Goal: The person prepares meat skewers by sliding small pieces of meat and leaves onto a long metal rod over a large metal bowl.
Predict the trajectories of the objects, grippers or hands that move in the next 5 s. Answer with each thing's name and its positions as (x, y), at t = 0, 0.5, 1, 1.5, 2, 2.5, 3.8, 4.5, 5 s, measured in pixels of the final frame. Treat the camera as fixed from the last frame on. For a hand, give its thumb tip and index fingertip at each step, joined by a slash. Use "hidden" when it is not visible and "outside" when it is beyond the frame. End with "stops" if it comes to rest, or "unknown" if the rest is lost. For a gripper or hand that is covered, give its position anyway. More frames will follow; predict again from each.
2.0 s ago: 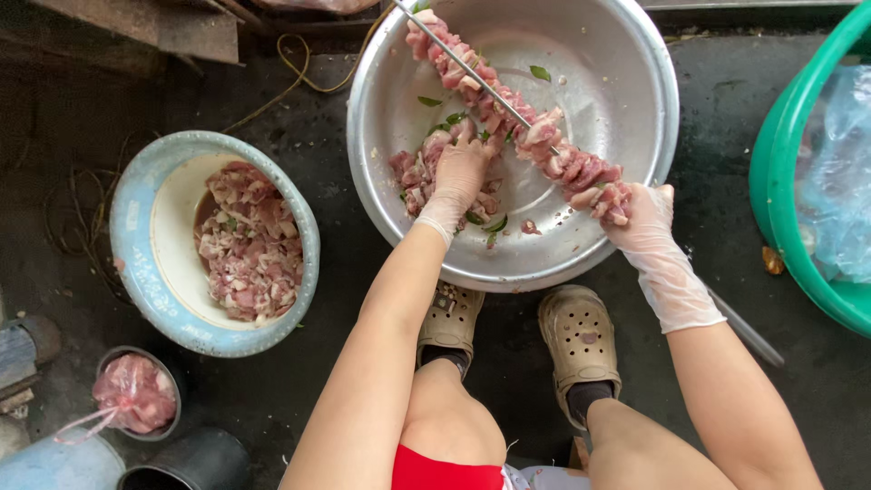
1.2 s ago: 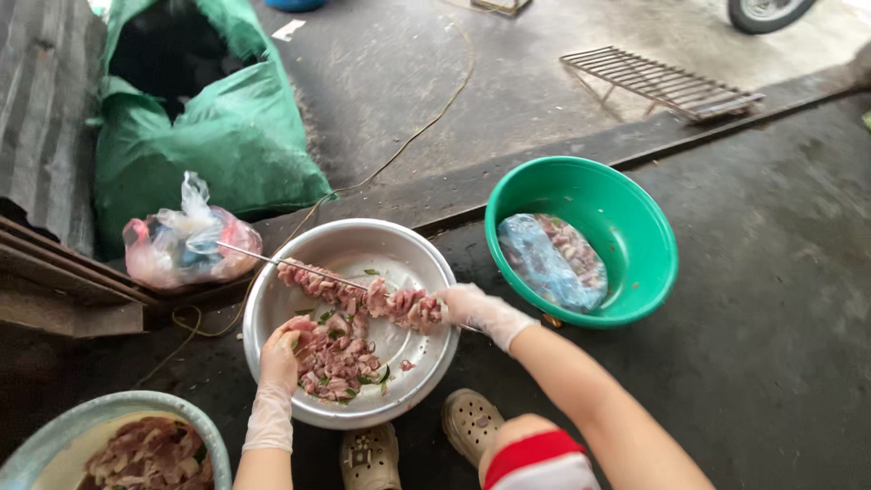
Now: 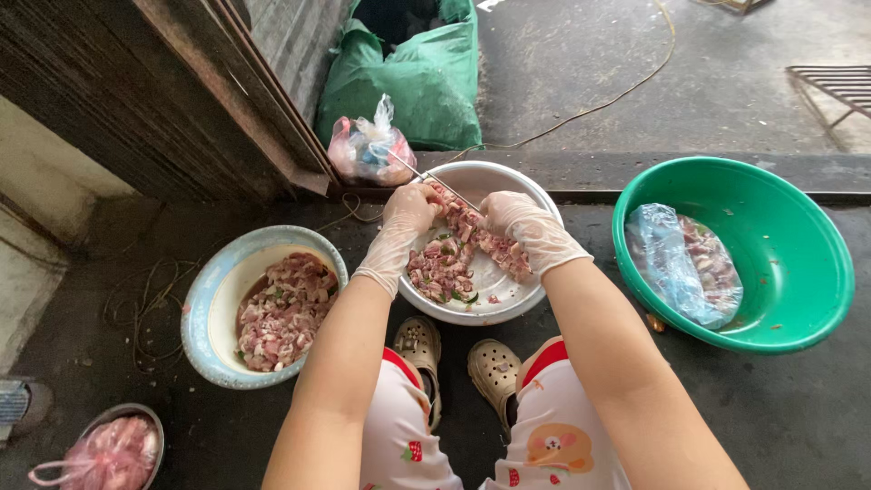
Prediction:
metal skewer loaded with meat: (476, 226) (530, 171) (536, 204) (527, 201) (525, 213) (513, 203) (515, 201) stops
pink meat piece: (400, 182) (434, 139) (447, 158) (433, 150) (441, 126) hidden hidden hidden hidden
left hand: (438, 207)/(441, 206) (426, 151)/(436, 129) (443, 168)/(450, 154) (433, 154)/(436, 144) (438, 130)/(444, 124) (455, 192)/(464, 189) (427, 130)/(429, 119) (428, 126)/(433, 119) (448, 136)/(455, 129)
right hand: (483, 223)/(483, 220) (606, 199)/(599, 196) (588, 251)/(593, 246) (580, 251)/(580, 254) (575, 257)/(577, 257) (568, 252)/(565, 247) (571, 248)/(560, 250) (570, 251)/(568, 252) (572, 256)/(573, 253)

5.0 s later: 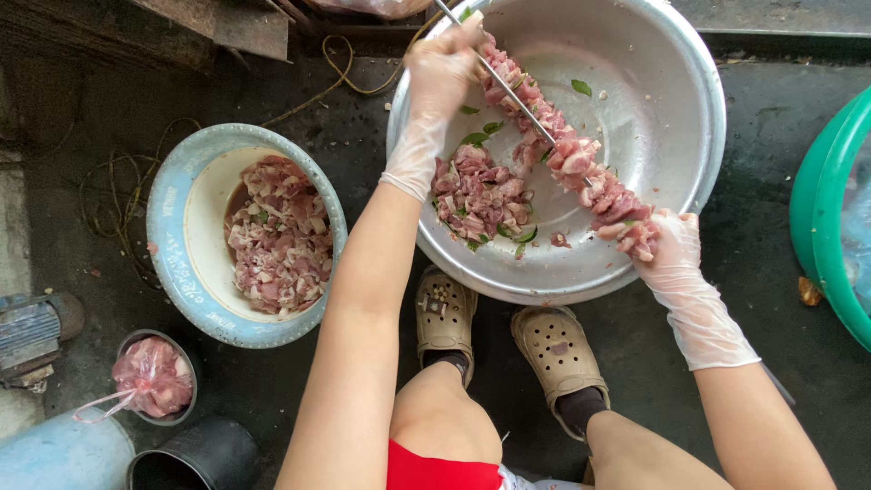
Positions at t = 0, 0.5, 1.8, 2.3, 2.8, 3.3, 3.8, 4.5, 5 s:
meat piece with green leaf: (467, 30) (538, 137) hidden hidden hidden hidden hidden hidden hidden
pale pink meat piece: hidden hidden (478, 64) (474, 34) (525, 77) (540, 136) hidden hidden hidden
pale fatty meat piece: hidden hidden hidden hidden hidden hidden (474, 137) (453, 35) (473, 46)
left hand: (478, 52)/(491, 38) (474, 131)/(483, 124) (474, 61)/(476, 50) (453, 24)/(452, 18) (528, 78)/(538, 86) (470, 157)/(471, 155) (463, 143)/(473, 126) (445, 30)/(451, 25) (464, 35)/(473, 34)
right hand: (628, 241)/(632, 237) (658, 208)/(640, 223) (630, 240)/(621, 245) (633, 228)/(606, 229) (635, 229)/(608, 229) (629, 225)/(606, 230) (634, 232)/(602, 233) (643, 223)/(607, 225) (624, 245)/(620, 244)

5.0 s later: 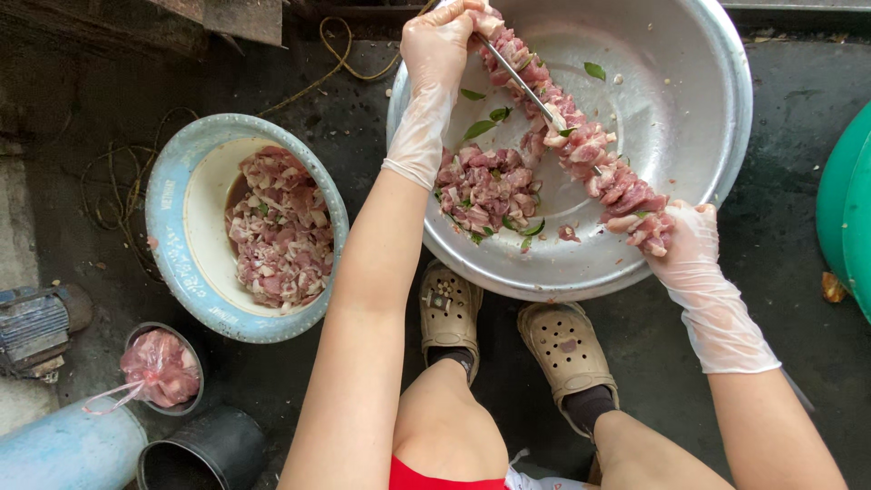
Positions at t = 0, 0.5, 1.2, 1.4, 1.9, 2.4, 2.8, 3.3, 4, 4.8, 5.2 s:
metal skewer loaded with meat: (581, 150) (583, 145) (583, 145) (582, 146) (578, 150) (576, 149) (579, 149) (579, 146) (592, 136) (626, 117) (567, 133)
large metal bowl: (569, 127) (569, 127) (569, 127) (569, 127) (569, 127) (569, 127) (569, 127) (569, 127) (569, 127) (571, 107) (508, 135)
pink meat piece: hidden hidden hidden (480, 147) (444, 74) (436, 22) (443, 18) hidden hidden hidden hidden
small pink meat piece: hidden hidden hidden hidden hidden hidden hidden hidden hidden (450, 115) (391, 155)
left hand: (474, 8)/(485, 7) outside/(486, 20) (475, 154)/(478, 154) (480, 134)/(489, 130) (450, 76)/(458, 62) (437, 23)/(438, 11) (449, 13)/(449, 18) (445, 3)/(457, 20) (463, 146)/(468, 144) (454, 112)/(445, 122) (402, 149)/(397, 145)
right hand: (644, 233)/(639, 232) (647, 223)/(619, 218) (650, 220)/(631, 218) (650, 222)/(631, 217) (644, 231)/(618, 232) (644, 227)/(621, 225) (649, 232)/(621, 230) (647, 225)/(629, 223) (661, 202)/(641, 202) (686, 183)/(692, 180) (633, 206)/(628, 189)

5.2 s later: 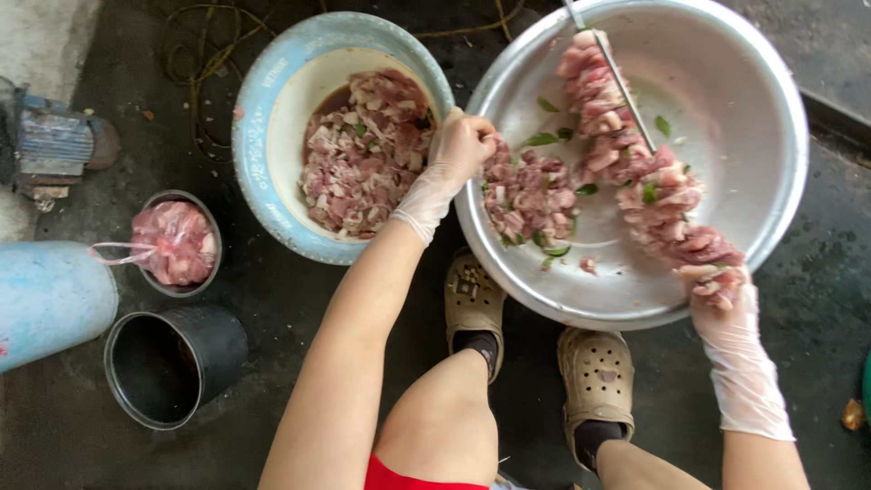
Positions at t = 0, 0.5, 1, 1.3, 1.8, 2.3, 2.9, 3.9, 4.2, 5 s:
metal skewer loaded with meat: (653, 184) (658, 173) (648, 159) (639, 171) (633, 176) (628, 177) (628, 171) stops
small pink meat piece: (490, 142) (491, 132) (515, 60) (532, 34) (538, 54) (543, 43) hidden hidden hidden hidden
left hand: (504, 140)/(499, 135) (494, 123)/(488, 130) (514, 63)/(522, 54) (531, 36)/(537, 24) (540, 42)/(544, 52) (532, 31)/(546, 45) (526, 100)/(532, 106) (581, 160)/(582, 162) (556, 158)/(557, 154) (527, 66)/(530, 48)
right hand: (691, 267)/(691, 251) (716, 243)/(699, 231) (717, 247)/(704, 245) (698, 258)/(691, 255) (688, 258)/(676, 260) (678, 268)/(686, 270) (689, 260)/(681, 267) (688, 261)/(672, 265) (689, 259)/(667, 258) (693, 256)/(669, 256)

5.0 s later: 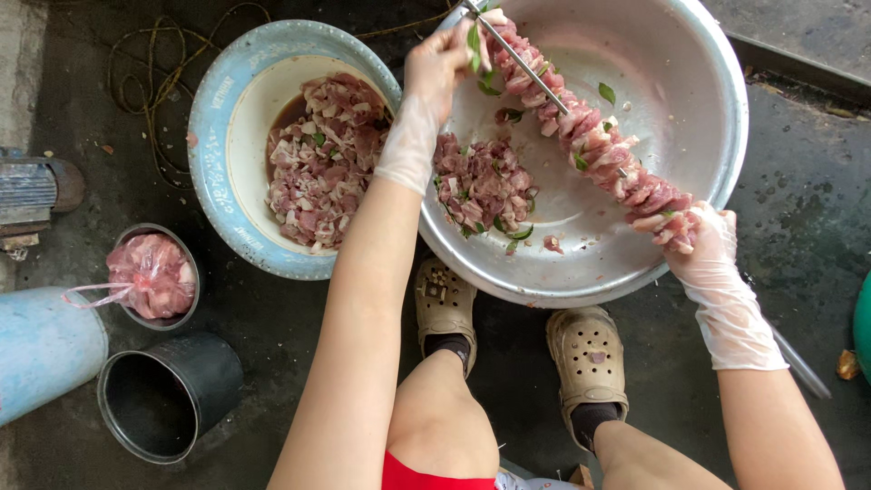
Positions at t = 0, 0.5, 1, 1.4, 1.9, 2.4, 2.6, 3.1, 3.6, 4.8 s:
meat piece with green leaf: (472, 44) (475, 23) (477, 33) (501, 53) hidden hidden hidden hidden hidden hidden
small pink meat piece: hidden hidden hidden hidden hidden hidden hidden (470, 80) (480, 10) (562, 91)
left hand: (468, 52)/(468, 32) (464, 26)/outside (461, 1)/(477, 18) (502, 58)/(504, 62) (478, 173)/(458, 150) (469, 161)/(469, 167) (480, 161)/(484, 165) (467, 77)/(474, 68) (478, 10)/(480, 3) (546, 81)/(565, 85)
right hand: (664, 225)/(641, 227) (651, 235)/(655, 237) (653, 235)/(661, 234) (650, 235)/(657, 236) (653, 233)/(654, 239) (681, 211)/(664, 215) (691, 210)/(659, 214) (689, 206)/(680, 208) (661, 222)/(636, 223) (658, 234)/(661, 240)

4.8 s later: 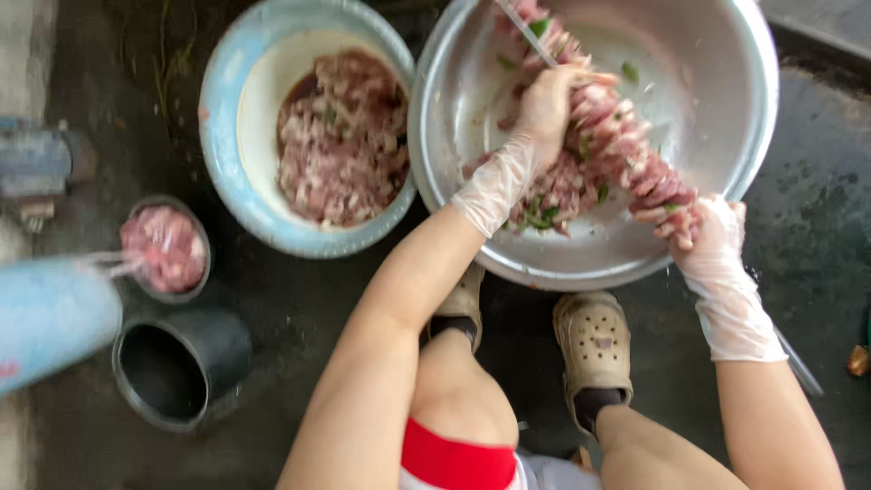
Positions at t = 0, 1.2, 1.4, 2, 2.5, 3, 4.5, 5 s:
pink meat piece: hidden (494, 62) (494, 20) (543, 68) (553, 59) (549, 62) hidden hidden
left hand: (572, 70)/(592, 76) (487, 54)/(497, 49) (496, 21)/(501, 14) (530, 82)/(501, 12) (500, 18)/(508, 7) outside (532, 211)/(531, 206) (525, 142)/(523, 142)
right hand: (672, 233)/(675, 240) (676, 231)/(673, 236) (670, 225)/(661, 226) (678, 231)/(672, 235) (688, 225)/(675, 228) (687, 223)/(675, 230) (688, 218)/(677, 222) (720, 201)/(697, 200)

